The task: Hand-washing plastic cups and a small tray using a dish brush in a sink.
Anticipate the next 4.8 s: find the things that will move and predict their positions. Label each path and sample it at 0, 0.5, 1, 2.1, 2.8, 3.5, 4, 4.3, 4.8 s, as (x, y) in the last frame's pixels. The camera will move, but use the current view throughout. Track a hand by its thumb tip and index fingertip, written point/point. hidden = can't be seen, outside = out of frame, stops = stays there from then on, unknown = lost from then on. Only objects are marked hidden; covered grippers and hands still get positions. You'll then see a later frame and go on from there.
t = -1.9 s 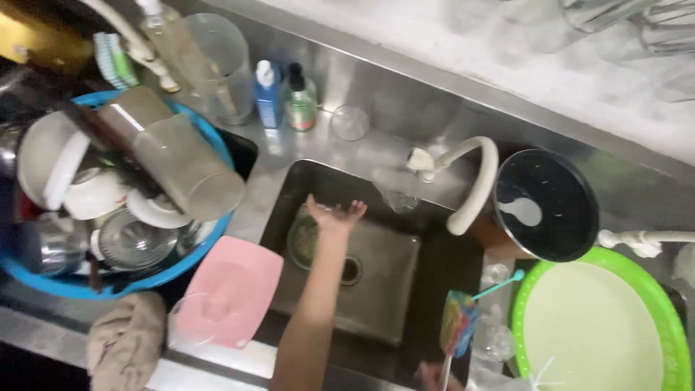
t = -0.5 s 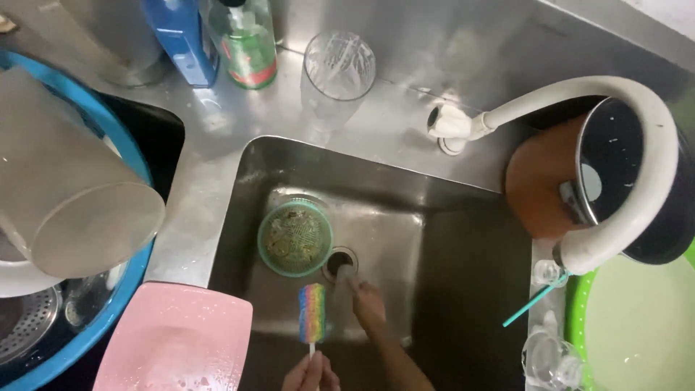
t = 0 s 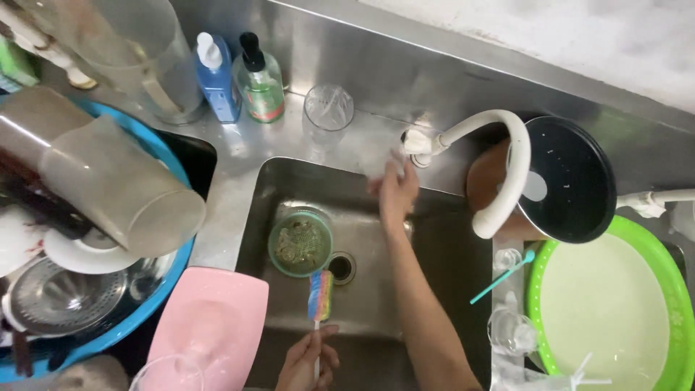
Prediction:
rainbow sponge dish brush: (319, 298) (322, 308) (381, 305) outside (377, 366) (451, 324) (460, 345) (457, 334) (418, 307)
small frosted plastic cup: (393, 169) (368, 136) stops
clear flared plastic cup: (174, 373) (174, 373) (174, 373) (342, 347) (348, 339) (378, 129) (378, 103) stops
left hand: (317, 328)/(339, 329) (330, 348)/(338, 360) (329, 389)/(311, 376) (323, 365)/(352, 327) (331, 350)/(354, 316) (405, 158)/(366, 141) (380, 146)/(362, 125) (372, 160)/(361, 143) (279, 362)/(273, 358)
right hand: (390, 170)/(390, 150) (377, 211)/(375, 227) (370, 331)/(355, 336) outside outside (483, 381)/(460, 385) outside (487, 387)/(462, 390) (440, 367)/(426, 357)

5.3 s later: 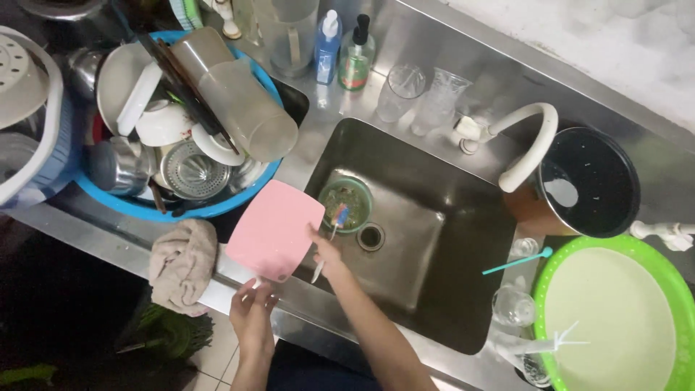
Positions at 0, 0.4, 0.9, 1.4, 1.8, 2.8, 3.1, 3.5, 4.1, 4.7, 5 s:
rainbow sponge dish brush: (340, 217) (394, 230) (400, 241) (374, 247) (413, 214) (428, 231) (393, 241) (422, 217) (353, 237) (462, 199) (456, 222)
pink plastic tray: (276, 230) (331, 244) (391, 227) (400, 236) (394, 243) (367, 217) (378, 219) (372, 213) (394, 227) (383, 236) (379, 224)
left hand: (266, 285)/(255, 280) (295, 262)/(313, 241) (348, 218)/(370, 220) (349, 218)/(375, 237) (344, 232)/(369, 241) (316, 216)/(342, 220) (315, 214)/(347, 221) (308, 215)/(340, 215) (323, 210)/(356, 230) (375, 263)/(380, 261) (338, 253)/(322, 208)
right hand: (307, 227)/(315, 233) (359, 248)/(367, 253) (409, 283)/(409, 273) (405, 269)/(389, 295) (403, 258)/(409, 247) (424, 268)/(411, 281) (418, 269)/(408, 293) (429, 253)/(420, 275) (384, 265)/(381, 264) (456, 222)/(422, 226) (418, 240)/(417, 245)

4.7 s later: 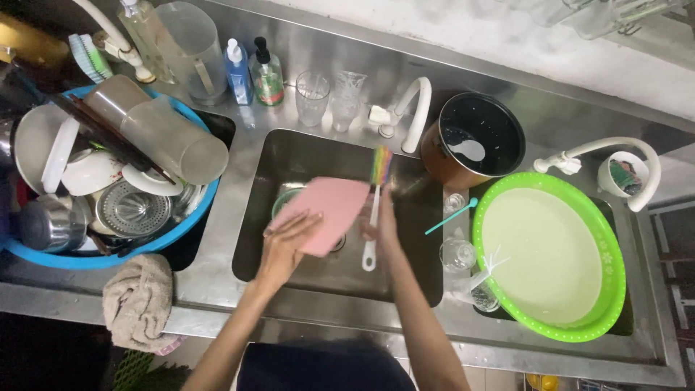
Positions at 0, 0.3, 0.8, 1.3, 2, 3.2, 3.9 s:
rainbow sponge dish brush: (381, 168) (384, 190) (309, 227) (339, 192) (349, 200) (391, 239) (561, 231)
pink plastic tray: (320, 215) (318, 209) (312, 203) (325, 214) (312, 201) (267, 239) (303, 254)
left hand: (317, 239)/(323, 238) (286, 242)/(261, 207) (260, 202)/(290, 219) (272, 203)/(305, 215) (253, 200)/(286, 202) (256, 274)/(284, 251) (288, 274)/(320, 264)
right hand: (380, 188)/(357, 203) (357, 214)/(358, 220) (329, 258)/(329, 259) (345, 229)/(341, 231) (366, 232)/(362, 250) (398, 266)/(385, 275) (536, 286)/(536, 258)

